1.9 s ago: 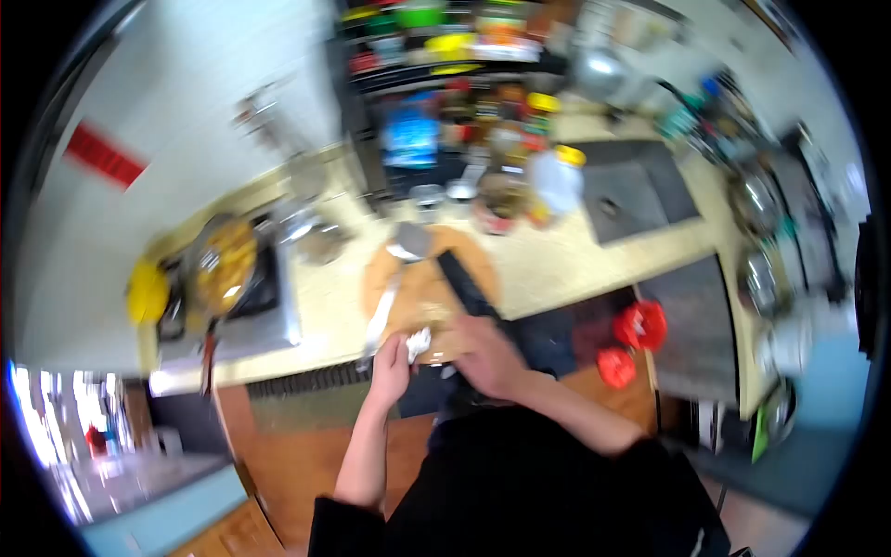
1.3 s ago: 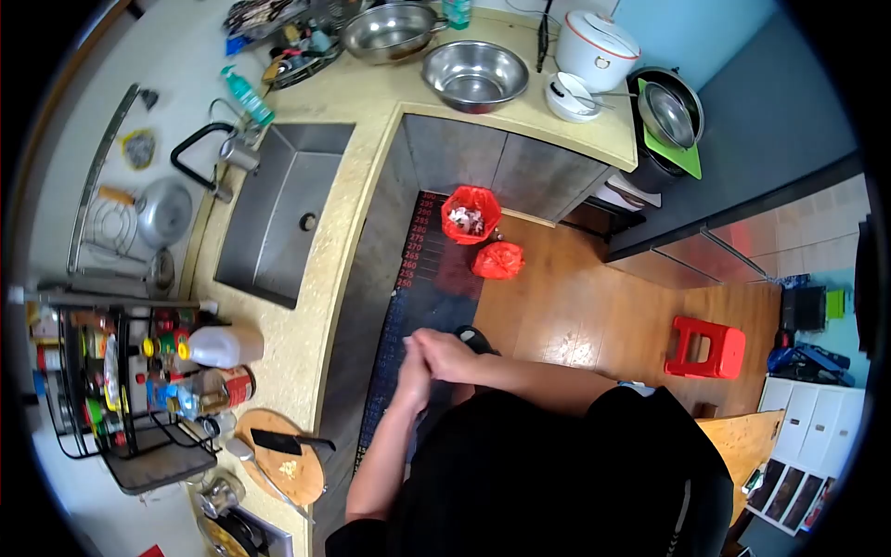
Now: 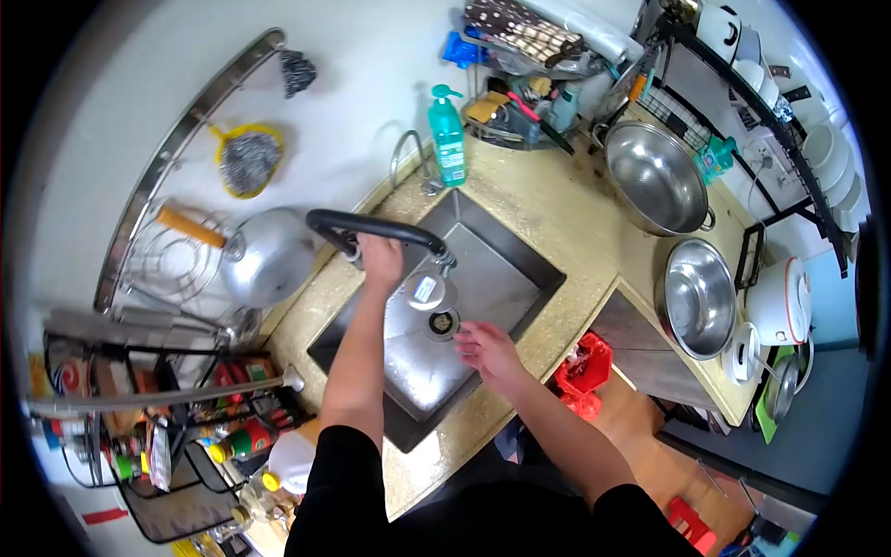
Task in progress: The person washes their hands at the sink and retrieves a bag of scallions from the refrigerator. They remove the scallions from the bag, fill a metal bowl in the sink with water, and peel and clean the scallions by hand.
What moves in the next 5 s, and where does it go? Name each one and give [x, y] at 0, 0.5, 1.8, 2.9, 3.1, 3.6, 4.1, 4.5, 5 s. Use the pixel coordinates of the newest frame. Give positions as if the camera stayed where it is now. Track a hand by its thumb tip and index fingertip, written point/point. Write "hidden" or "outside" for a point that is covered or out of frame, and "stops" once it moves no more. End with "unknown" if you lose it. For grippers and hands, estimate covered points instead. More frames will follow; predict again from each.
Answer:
faucet handle: [359, 253] hidden [352, 227] hidden hidden hidden hidden hidden hidden
left hand: [395, 234]/[367, 220] [427, 266]/[436, 260] [380, 239]/[372, 223] [690, 501]/[695, 488] [708, 522]/[706, 514] [736, 496]/[740, 485] [740, 511]/[743, 498] [753, 538]/[755, 529] unknown
right hand: [473, 326]/[465, 327] [445, 277]/[442, 274] [500, 290]/[502, 286] [674, 528]/[672, 514] [696, 549]/[687, 539] [725, 529]/[723, 528] [763, 509]/[761, 495] [752, 522]/[750, 512] outside/[748, 555]

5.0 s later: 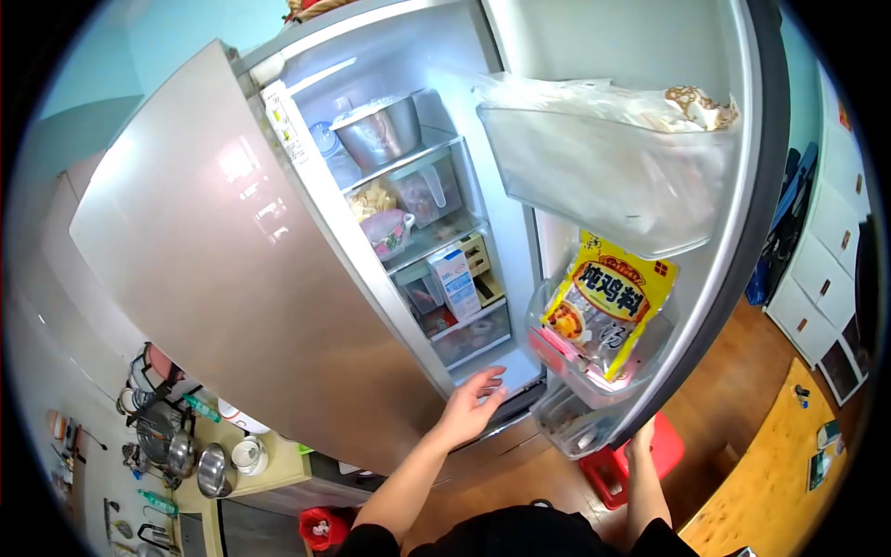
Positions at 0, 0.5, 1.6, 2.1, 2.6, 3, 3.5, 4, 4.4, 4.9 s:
plastic bag of white food: hidden hidden [383, 309] [383, 309] [364, 288] [399, 333] [532, 470] [445, 488] [440, 496] [356, 546]
right refrigerator door: [640, 230] [656, 224] [656, 224] [656, 224] [656, 224] [656, 224] [656, 224] [656, 224] [672, 271] [604, 284]
left refrigerator door: [251, 278] [249, 274] [194, 403] [195, 410] [184, 415] [193, 392] [256, 271] [269, 322] stops
left hand: [502, 394]/[502, 374] [410, 457]/[437, 444] [330, 504]/[348, 484] [341, 549]/[322, 536] [345, 547]/[341, 533] [380, 539]/[362, 524] [441, 465]/[408, 446] [490, 486]/[490, 468] [453, 498]/[443, 489] unknown
right hand: [654, 407]/[639, 404] [558, 479]/[555, 481] [416, 387]/[416, 389] [405, 330]/[412, 317] [367, 287]/[369, 280] [406, 295]/[401, 291] [510, 461]/[501, 454] [462, 487]/[453, 472] [722, 306]/[736, 297] unknown

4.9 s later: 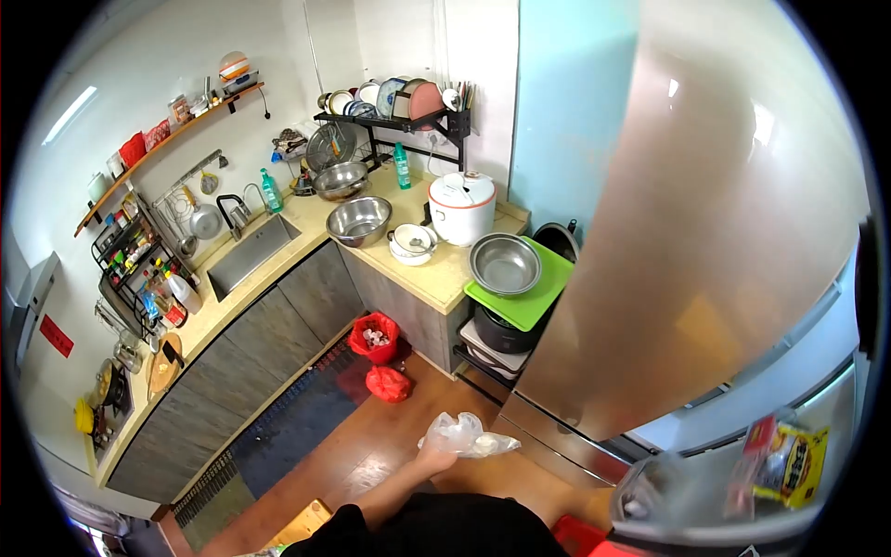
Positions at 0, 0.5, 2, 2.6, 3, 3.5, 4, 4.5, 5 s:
plastic bag of white food: [454, 439] [352, 393] hidden [234, 280] [196, 311] [180, 320] stops
white plate: hidden [388, 97] [388, 97] hidden hidden hidden [250, 165] [170, 280] [168, 277]
right refrigerator door: [781, 472] [765, 417] hidden hidden hidden hidden hidden hidden hidden

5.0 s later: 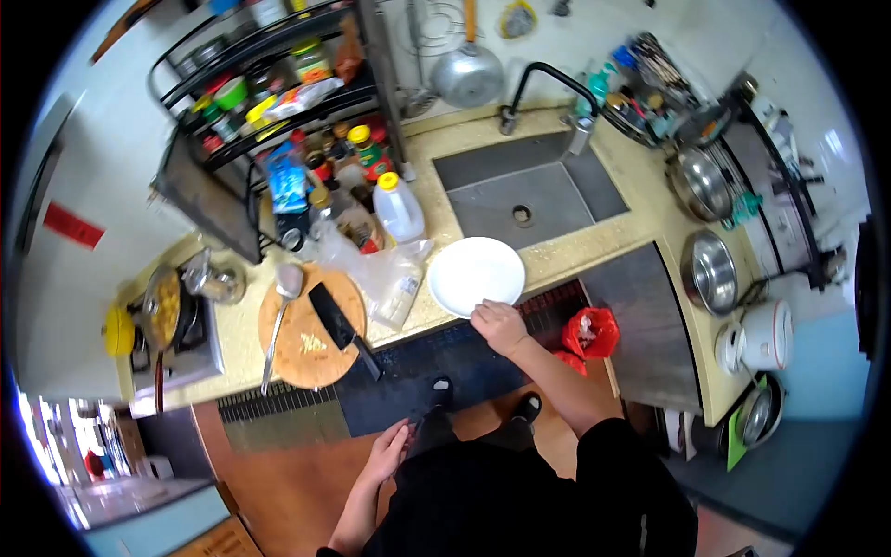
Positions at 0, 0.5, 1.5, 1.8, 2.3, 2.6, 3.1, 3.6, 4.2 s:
white plate: [476, 277] [473, 286] hidden hidden hidden hidden [544, 260] stops
left hand: [405, 427]/[410, 420] [426, 397]/[430, 394] [666, 515]/[663, 510] [695, 519]/[691, 515] [696, 535]/[694, 530] [691, 548]/[687, 545] [707, 523]/[695, 519] [697, 534]/[693, 535] [698, 552]/[703, 541]
right hand: [480, 323]/[479, 318] [468, 348]/[470, 334] [640, 546]/[638, 543] [673, 548]/[673, 546] outside/[696, 546] outside/[692, 543] outside outside [769, 515]/[775, 513]

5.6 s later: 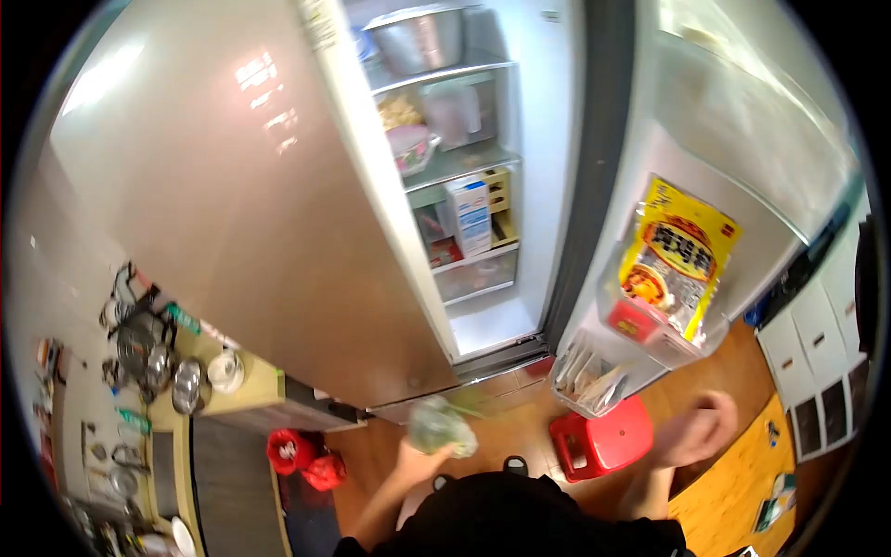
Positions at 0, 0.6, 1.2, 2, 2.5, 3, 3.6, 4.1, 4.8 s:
bag of scallions: [440, 426] [343, 449] [276, 502] [238, 506] [230, 510] [242, 529] [223, 531] [229, 532] [229, 524]
right refrigerator door: [717, 216] [594, 308] [411, 334] hidden hidden hidden hidden hidden hidden
left hand: [450, 446]/[444, 429] [338, 462]/[328, 449] [258, 514]/[255, 502] [235, 523]/[229, 525] [221, 520]/[213, 517] [222, 543]/[223, 536] [205, 534]/[202, 536] [212, 534]/[214, 538] [205, 535]/[200, 534]
right hand: [696, 396]/[702, 380] [640, 389]/[661, 356] [375, 352]/[405, 323] [206, 478]/[205, 477] [197, 500]/[196, 507] [199, 522]/[200, 521] [198, 529]/[195, 523] [208, 528]/[195, 518] [208, 526]/[195, 521]

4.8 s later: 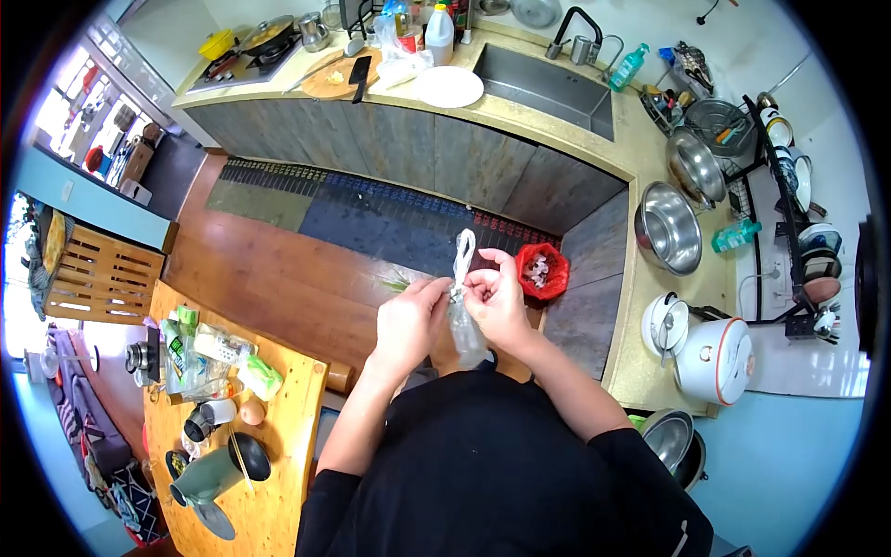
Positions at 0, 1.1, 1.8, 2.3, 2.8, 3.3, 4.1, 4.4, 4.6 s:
bag of scallions: [462, 315] [450, 292] [450, 313] [447, 298] [475, 321] [457, 299] [466, 312] [473, 316] [481, 316]
left hand: [444, 299]/[448, 285] [415, 306]/[408, 305] [436, 310]/[443, 307] [384, 307]/[396, 310] [448, 305]/[471, 299] [415, 293]/[426, 285] [424, 291]/[438, 293] [426, 290]/[439, 295] [433, 287]/[449, 289]
right hand: [464, 291]/[479, 258] [467, 278]/[464, 275] [461, 310]/[462, 297] [511, 277]/[510, 274] [498, 251]/[484, 256] [516, 288]/[517, 286] [517, 308]/[524, 311] [540, 305]/[529, 307] [523, 335]/[505, 329]

